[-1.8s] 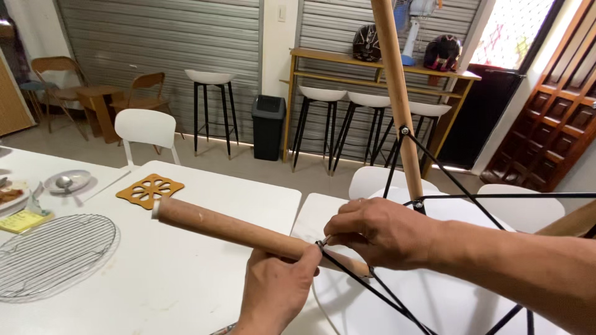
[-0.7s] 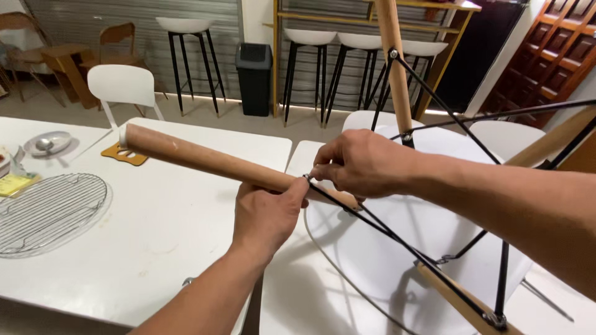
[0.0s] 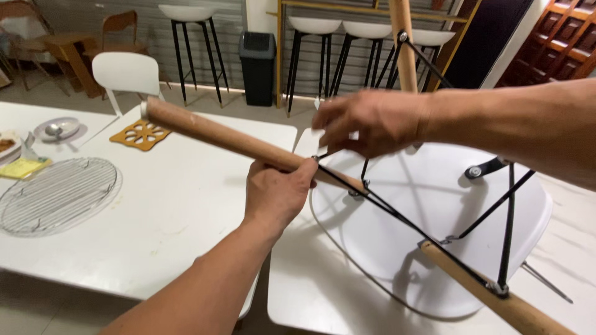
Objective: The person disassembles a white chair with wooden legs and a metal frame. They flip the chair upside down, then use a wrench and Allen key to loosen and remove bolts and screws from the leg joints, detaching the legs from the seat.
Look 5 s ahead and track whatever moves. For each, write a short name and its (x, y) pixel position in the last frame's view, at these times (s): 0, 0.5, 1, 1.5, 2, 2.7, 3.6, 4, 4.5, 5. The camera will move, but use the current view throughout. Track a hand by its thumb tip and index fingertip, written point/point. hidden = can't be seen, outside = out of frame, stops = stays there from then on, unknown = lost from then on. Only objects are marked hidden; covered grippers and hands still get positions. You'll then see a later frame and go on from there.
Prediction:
silver Allen key: (323, 154) (331, 140) (332, 141) (337, 140) (344, 142) (340, 137) (343, 137) (339, 142) (342, 132) (342, 140)
left hand: (314, 160)/(299, 169) (314, 162)/(309, 175) (320, 165)/(311, 164) (326, 153)/(324, 157) (325, 153)/(325, 157) (325, 154)/(329, 158) (327, 154)/(327, 158) (328, 157)/(329, 157) (323, 152)/(326, 157) (328, 157)/(327, 158)
right hand: (336, 146)/(323, 145) (343, 116)/(344, 128) (343, 119)/(336, 126) (350, 124)/(341, 126) (357, 123)/(362, 135) (351, 134)/(349, 127) (340, 112)/(360, 138) (335, 123)/(340, 131) (357, 138)/(350, 121) (361, 136)/(344, 128)

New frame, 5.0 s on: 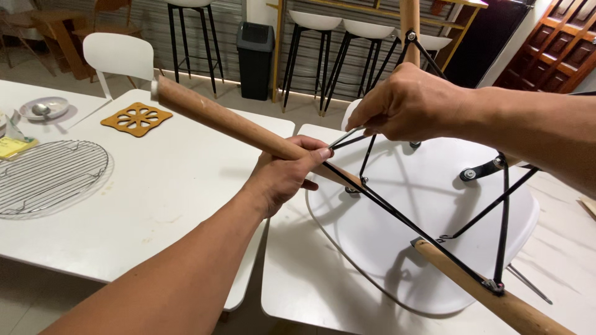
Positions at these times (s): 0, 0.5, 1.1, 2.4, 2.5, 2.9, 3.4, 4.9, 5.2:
silver Allen key: (346, 136) (341, 137) (341, 140) (340, 126) (341, 127) (344, 129) (339, 122) hidden (349, 139)
metal bolt: hidden hidden hidden hidden hidden (317, 153) hidden (316, 152) (329, 147)
left hand: (332, 152)/(329, 154) (331, 153)/(330, 153) (331, 153)/(327, 152) (327, 159)/(319, 156) (329, 161)/(320, 158) (324, 164)/(321, 153) (326, 160)/(324, 153) (324, 162)/(319, 154) (324, 165)/(317, 154)
right hand: (366, 133)/(349, 124) (352, 128)/(347, 121) (365, 133)/(346, 124) (316, 152)/(335, 161) (318, 156)/(335, 160) (317, 155)/(328, 158) (320, 156)/(331, 159) (324, 156)/(328, 148) (343, 140)/(348, 148)

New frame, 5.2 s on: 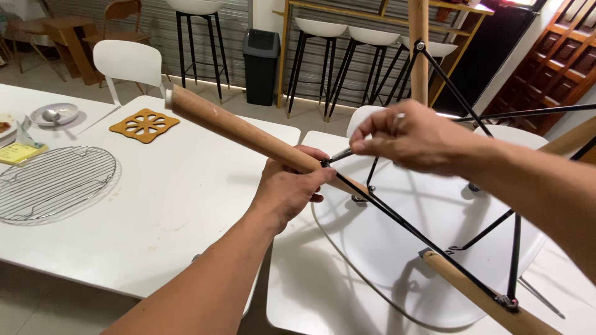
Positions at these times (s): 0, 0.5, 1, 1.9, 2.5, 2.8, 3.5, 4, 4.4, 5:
silver Allen key: (359, 146) (368, 194) (361, 200) (347, 209) (336, 211) (360, 158) (400, 102) (405, 158) (409, 206) (448, 175)
metal bolt: (340, 155) (339, 216) (304, 248) (302, 243) hidden hidden (303, 247) stops
left hand: (334, 173)/(326, 162) (335, 209)/(336, 215) (297, 249)/(299, 243) (298, 254)/(297, 239) (323, 224)/(320, 219) (350, 183)/(351, 189) (394, 98)/(379, 84) (407, 164)/(403, 179) (415, 214)/(413, 238) (500, 308)/(491, 297)
right hand: (353, 147)/(358, 156) (344, 207)/(354, 213) (369, 195)/(375, 205) (354, 215)/(348, 222) (347, 222)/(345, 232) (371, 167)/(365, 180) (411, 106)/(400, 117) (402, 154)/(413, 174) (404, 188)/(416, 210) (442, 149)/(446, 164)

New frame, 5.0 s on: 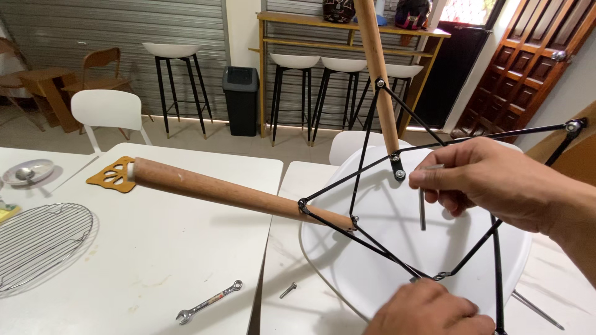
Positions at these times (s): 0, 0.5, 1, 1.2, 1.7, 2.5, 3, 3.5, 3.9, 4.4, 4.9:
white chair with wooden legs: (414, 223) (414, 223) (414, 223) (414, 223) (414, 223) (406, 215) stops
silver Allen key: (422, 203) (352, 246) (362, 208) (365, 209) (367, 207) (363, 205) stops
metal bolt: (355, 220) (355, 220) (355, 220) (355, 220) (355, 220) (353, 210) stops
left hand: outside/(478, 328) (364, 290)/(369, 290) (318, 250)/(311, 241) (349, 234)/(345, 232) (352, 218)/(342, 220) (356, 213)/(352, 223) (358, 212)/(349, 221) (355, 212)/(348, 218) (344, 213)/(349, 218) stops
right hand: (413, 178)/(419, 192) (379, 244)/(375, 240) (377, 204)/(372, 201) (376, 205)/(375, 207) (381, 202)/(377, 206) (374, 196)/(372, 197) (373, 194)/(377, 193) (370, 199)/(380, 202) (372, 196)/(380, 202) (373, 196)/(371, 196) (368, 193)/(374, 194)

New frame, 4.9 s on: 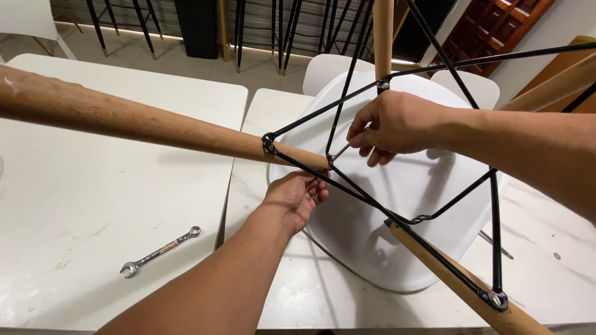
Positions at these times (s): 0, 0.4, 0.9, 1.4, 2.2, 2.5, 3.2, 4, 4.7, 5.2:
silver Allen key: (343, 150) (342, 149) (338, 151) (337, 151) (351, 151) (358, 141) (355, 145) (339, 150) (369, 186) (371, 138)
metal bolt: (332, 159) (329, 157) (328, 157) (328, 157) (330, 160) (328, 162) (325, 161) (306, 179) (287, 196) (273, 238)
left hand: (318, 167)/(323, 171) (317, 166)/(321, 172) (318, 167)/(322, 173) (318, 166)/(322, 172) (315, 168)/(322, 171) (316, 169)/(323, 172) (309, 167)/(322, 172) (317, 166)/(319, 176) (282, 200)/(284, 201) (270, 247)/(271, 238)
right hand: (349, 141)/(355, 143) (346, 138)/(357, 146) (345, 138)/(354, 150) (343, 140)/(352, 149) (358, 152)/(363, 157) (367, 137)/(364, 147) (350, 150)/(361, 162) (328, 162)/(338, 165) (337, 165)/(334, 166) (362, 146)/(354, 164)

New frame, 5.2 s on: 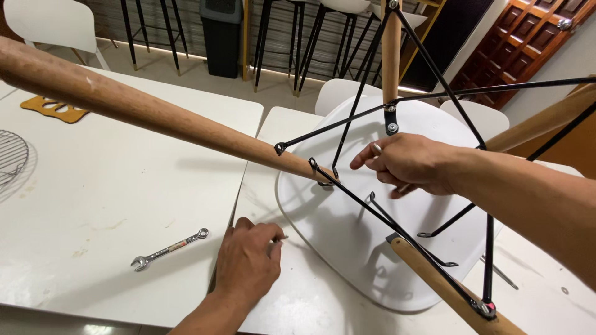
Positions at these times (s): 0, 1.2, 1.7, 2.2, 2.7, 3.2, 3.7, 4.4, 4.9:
white chair with wooden legs: (391, 184) (391, 184) (398, 190) (403, 176) (417, 194) (407, 202) (421, 216) (428, 214) (434, 211)
silver Allen key: (376, 149) hidden hidden (510, 301) (482, 301) (486, 331) outside outside outside
metal bolt: (281, 238) (314, 258) stops
left hand: (278, 246)/(279, 237) (412, 292)/(412, 265) outside outside/(485, 308) outside/(480, 293) (466, 277)/(448, 268) (487, 300)/(472, 288) (498, 301)/(482, 295) (504, 303)/(484, 291)
right hand: (367, 156)/(359, 172) (378, 163)/(381, 181) (542, 252)/(520, 260) outside/(506, 330) outside/(477, 332) outside outside outside outside

